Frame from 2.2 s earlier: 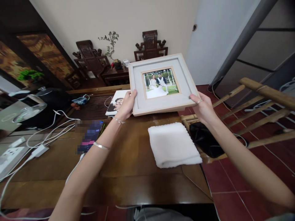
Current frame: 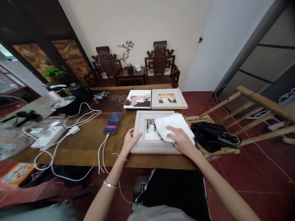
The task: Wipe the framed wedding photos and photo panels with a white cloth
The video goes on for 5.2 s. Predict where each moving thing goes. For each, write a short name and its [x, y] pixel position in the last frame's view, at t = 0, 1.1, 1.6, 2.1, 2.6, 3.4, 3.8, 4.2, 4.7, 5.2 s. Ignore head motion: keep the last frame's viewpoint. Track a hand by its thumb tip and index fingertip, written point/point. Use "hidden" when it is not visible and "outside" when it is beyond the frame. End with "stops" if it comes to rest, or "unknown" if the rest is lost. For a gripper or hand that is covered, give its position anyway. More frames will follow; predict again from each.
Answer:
light wooden frame with garden wedding photo: [158, 131] [159, 128] [158, 128] [159, 127] [158, 127] stops
folded white cloth: [174, 128] [175, 123] [152, 113] [178, 111] [185, 134] [177, 112] [180, 127] [179, 135] [171, 114] [176, 138]
left hand: [142, 132]/[137, 129] [142, 129]/[146, 123] [140, 129]/[146, 123] [140, 129]/[145, 123] [140, 128]/[145, 121] [139, 128]/[146, 121] [140, 127]/[146, 120] [144, 126]/[146, 120] [140, 126]/[146, 119] [143, 126]/[146, 120]
right hand: [178, 140]/[167, 137] [177, 134]/[168, 128] [150, 119]/[144, 119] [178, 116]/[168, 115] [191, 147]/[174, 142] [176, 122]/[167, 117] [182, 138]/[168, 133] [180, 146]/[167, 141] [171, 122]/[160, 119] [179, 150]/[163, 146]

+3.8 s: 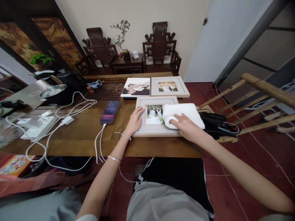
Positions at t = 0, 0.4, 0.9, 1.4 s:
folded white cloth: [182, 116] [181, 123] [172, 103] [178, 127]
right hand: [184, 127]/[169, 123] [182, 135]/[168, 130] [172, 112]/[161, 108] [181, 139]/[164, 135]

